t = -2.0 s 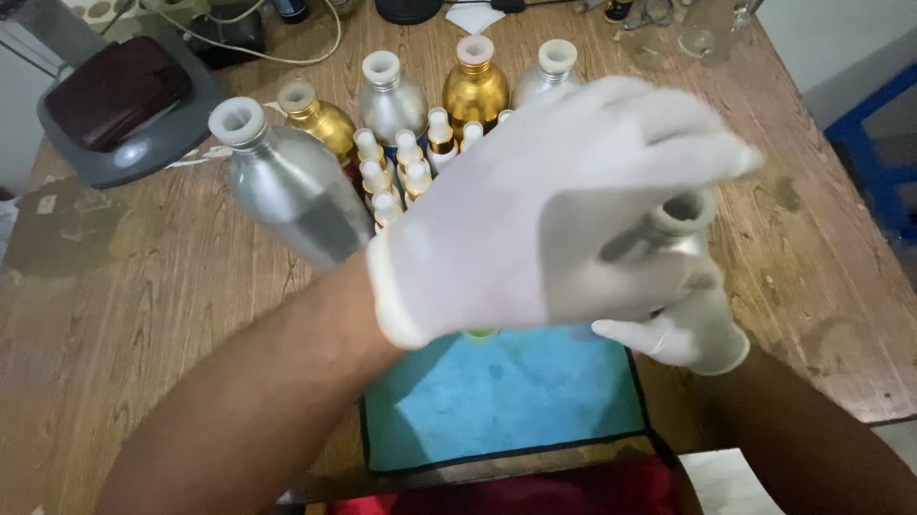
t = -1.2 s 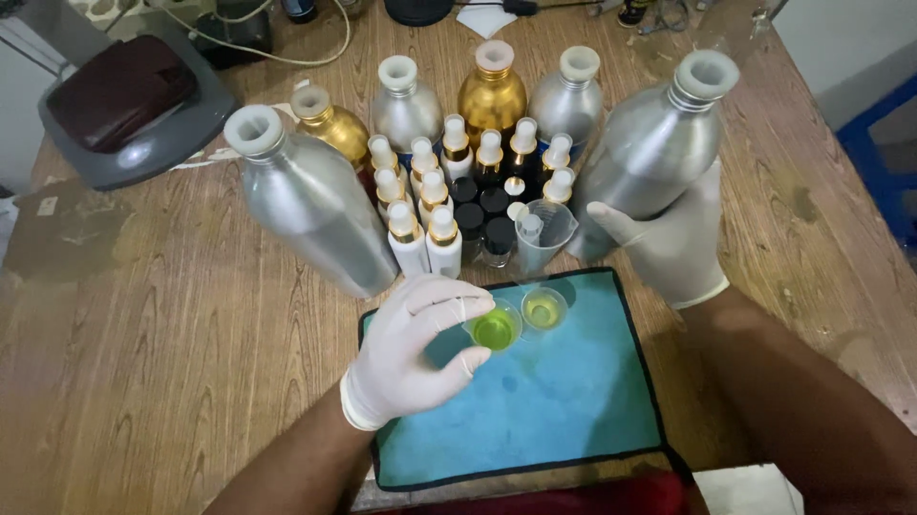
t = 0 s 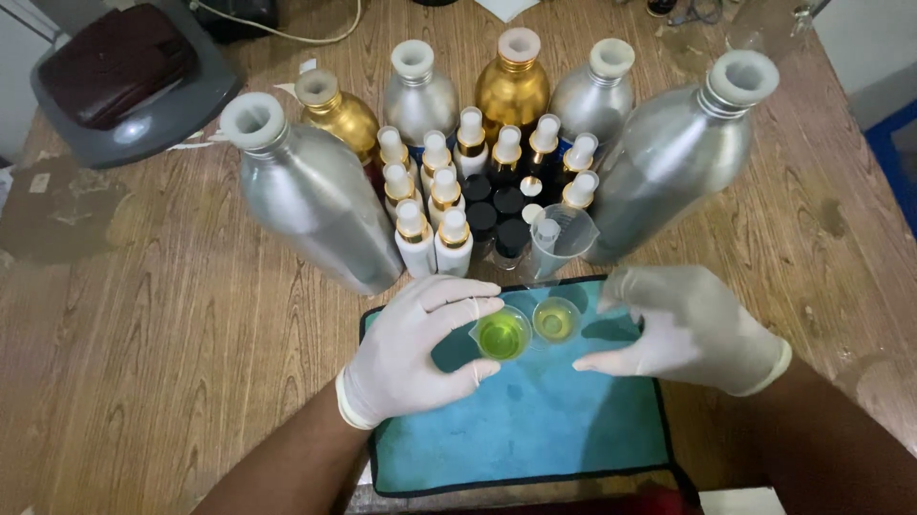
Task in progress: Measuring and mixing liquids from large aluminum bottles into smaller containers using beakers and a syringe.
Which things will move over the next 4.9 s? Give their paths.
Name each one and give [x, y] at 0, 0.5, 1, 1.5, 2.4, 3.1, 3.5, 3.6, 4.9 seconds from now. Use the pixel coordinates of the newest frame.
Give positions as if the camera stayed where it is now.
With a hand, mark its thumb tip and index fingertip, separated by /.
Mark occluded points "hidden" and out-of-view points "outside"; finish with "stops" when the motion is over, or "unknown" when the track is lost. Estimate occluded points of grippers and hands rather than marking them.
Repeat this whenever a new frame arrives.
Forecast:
small clear measuring cup: [555, 320] [557, 318] [557, 318] [556, 318] [535, 319] [532, 326] [534, 323] [545, 319] [552, 323]
left hand: [490, 370]/[494, 306] [494, 368]/[497, 307] [498, 372]/[503, 307] [504, 403]/[511, 298] [504, 379]/[509, 292] [502, 376]/[508, 291] [502, 378]/[510, 291] [502, 379]/[511, 292] [425, 298]/[381, 226]
right hand: [591, 364]/[612, 309] [567, 355]/[558, 297] [555, 349]/[548, 302] [548, 354]/[550, 324] [546, 346]/[542, 309] [554, 347]/[532, 308] [553, 347]/[535, 301] [553, 347]/[537, 301] [600, 390]/[580, 323]

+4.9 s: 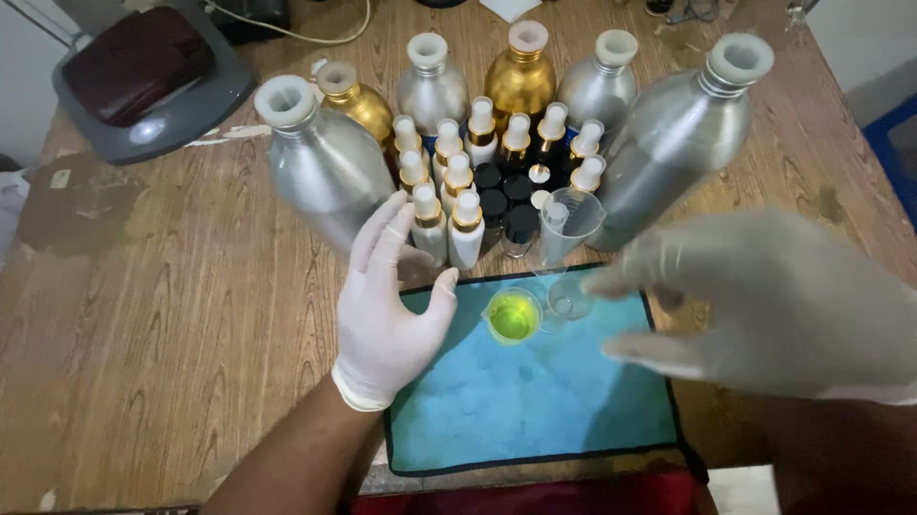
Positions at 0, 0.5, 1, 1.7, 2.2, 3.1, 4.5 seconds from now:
large aluminum bottle: [330, 175] [330, 175] [323, 186] [380, 270] [418, 300] stops
white plastic bottle stopper: [285, 100] [285, 100] [255, 104] [347, 212] [407, 263] [406, 264] [398, 260]
left hand: [447, 275]/[407, 203] [397, 228]/[210, 170] [378, 220]/[253, 155] [401, 341]/[363, 205] [420, 372]/[386, 231] [376, 309]/[426, 212] [391, 324]/[412, 213]
right hand: [619, 358]/[598, 296] [604, 229]/[604, 171] [608, 212]/[614, 165] [535, 306]/[511, 201] [460, 371]/[437, 208] [458, 364]/[432, 221] [453, 366]/[427, 213]

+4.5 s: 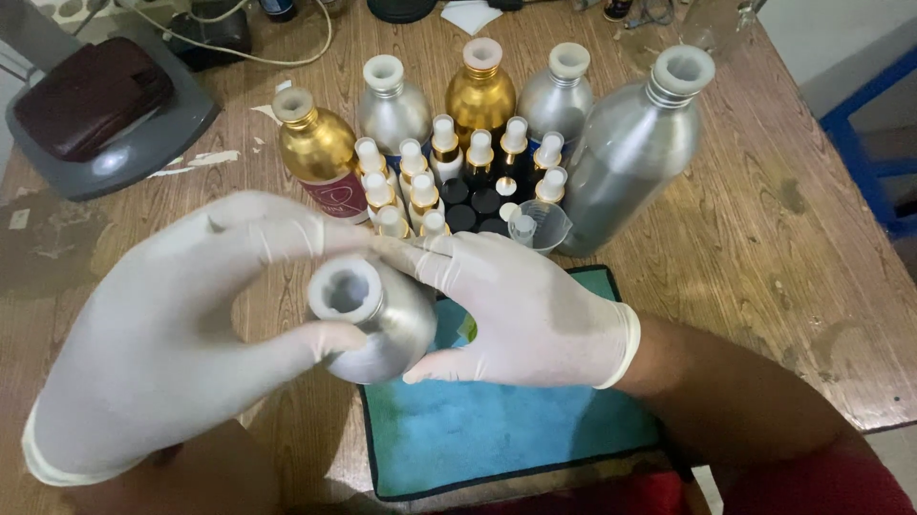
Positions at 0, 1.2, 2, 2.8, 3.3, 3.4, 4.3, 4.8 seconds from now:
large aluminum bottle: [375, 320] hidden [385, 328] [381, 324] [381, 316] [382, 318] [418, 329] [455, 327]
white plastic bottle stopper: [344, 289] [412, 337] [608, 311] [571, 310] [571, 310] [571, 310] hidden hidden
left hand: [346, 352]/[359, 241] [408, 364]/[436, 302] [367, 420]/[298, 238] [418, 418]/[362, 260] [410, 411]/[342, 253] [412, 408]/[346, 252] [437, 390]/[392, 255] [455, 388]/[451, 255]
right hand: [419, 386]/[380, 238] [437, 400]/[390, 268] [604, 350]/[603, 334] [563, 343]/[542, 289] [541, 343]/[537, 291] [538, 341]/[534, 294] [539, 326]/[538, 295] [541, 333]/[538, 297]

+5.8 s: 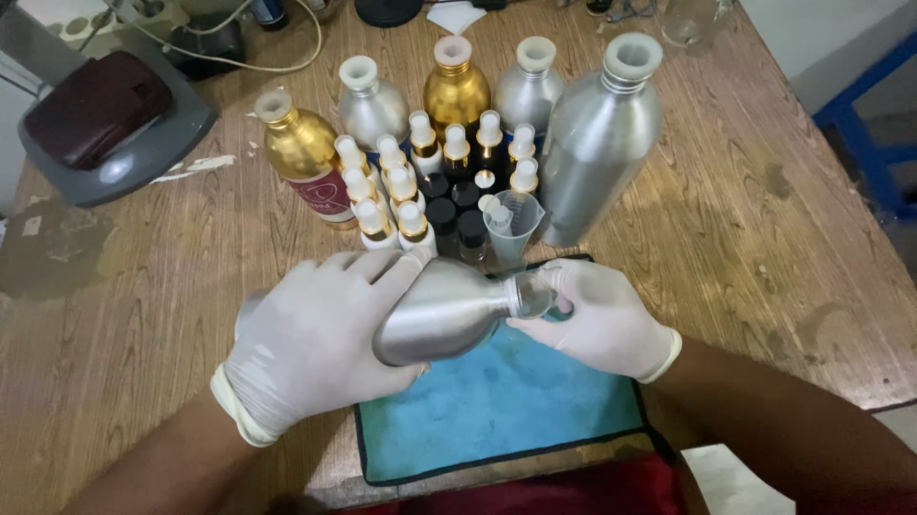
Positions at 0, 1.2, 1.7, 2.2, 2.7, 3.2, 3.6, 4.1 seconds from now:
large aluminum bottle: [427, 313] [433, 309] [430, 311] [430, 309] [427, 311] [380, 309] [362, 297] [362, 300]
small clear measuring cup: [532, 296] [532, 298] [530, 298] [531, 296] [528, 292] [503, 300] [500, 296] [495, 298]
left hand: [419, 372]/[426, 248] [415, 364]/[428, 246] [417, 366]/[430, 243] [415, 369]/[426, 244] [425, 374]/[409, 245] [411, 371]/[353, 250] [408, 363]/[348, 239] [405, 370]/[342, 247]
right hand: [516, 327]/[516, 289] [517, 325]/[519, 287] [515, 326]/[517, 288] [515, 325]/[518, 291] [508, 321]/[510, 295] [507, 314]/[498, 268] [511, 315]/[488, 265] [507, 309]/[481, 270]

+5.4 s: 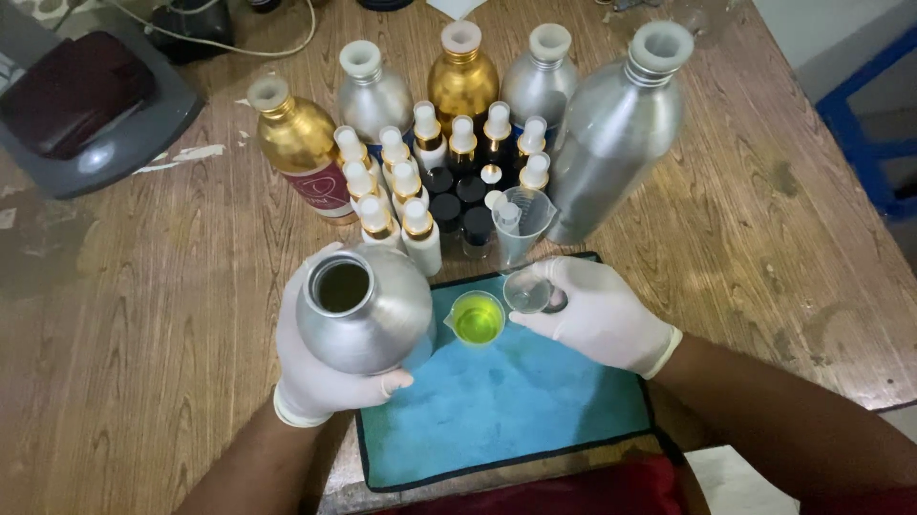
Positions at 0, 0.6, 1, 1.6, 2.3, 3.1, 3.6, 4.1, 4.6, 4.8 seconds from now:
large aluminum bottle: [365, 310] [369, 318] [365, 311] [365, 308] [367, 308] [344, 319] [350, 321] stops
white plastic bottle stopper: [555, 299] [555, 299] [555, 299] [593, 309] [415, 253] [323, 280] stops
left hand: [404, 387]/[333, 255] [406, 394]/[337, 257] [403, 393]/[337, 255] [404, 389]/[336, 251] [401, 391]/[340, 251] [384, 394]/[368, 254] [389, 395]/[386, 274] [393, 387]/[387, 281] [401, 390]/[380, 267] [395, 391]/[373, 272]
right hand: [517, 319]/[516, 283] [543, 319]/[533, 289] [553, 321]/[557, 298] [594, 315]/[579, 306] [425, 302]/[405, 213] [329, 323]/[281, 253] [325, 329]/[292, 268] [346, 310]/[273, 234] [315, 344]/[294, 252] [316, 344]/[280, 248]

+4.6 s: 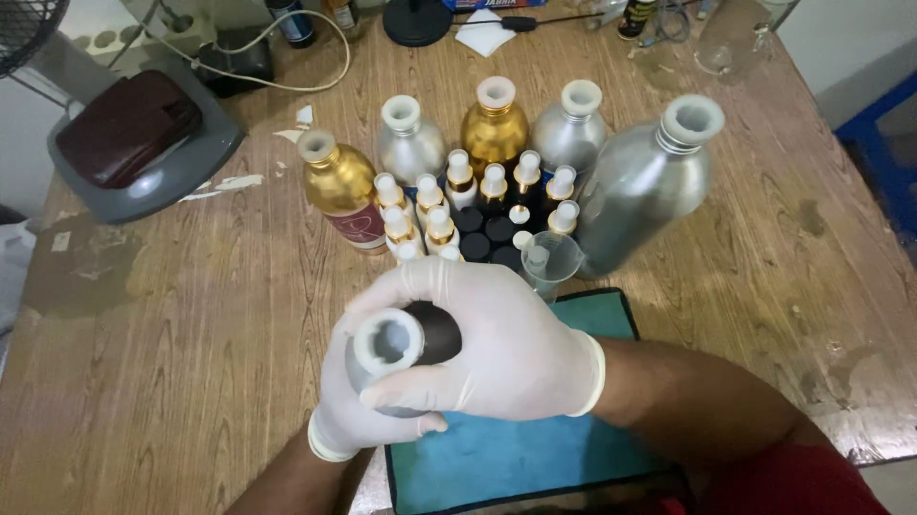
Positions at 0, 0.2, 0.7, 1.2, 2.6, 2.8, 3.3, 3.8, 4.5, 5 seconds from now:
left hand: [443, 436]/[421, 313] [436, 436]/[413, 317] [433, 433]/[424, 334] [441, 431]/[407, 282] [444, 438]/[421, 280] [436, 441]/[421, 302] [439, 442]/[417, 306] [433, 434]/[416, 307] [430, 435]/[424, 306] [428, 438]/[416, 313]
right hand: [377, 404]/[355, 313] [378, 404]/[344, 311] [408, 374]/[347, 304] [385, 409]/[337, 281] [383, 404]/[364, 320] [404, 404]/[328, 289] [414, 394]/[344, 312] [408, 378]/[355, 322] [392, 363]/[340, 311] [401, 373]/[344, 325]

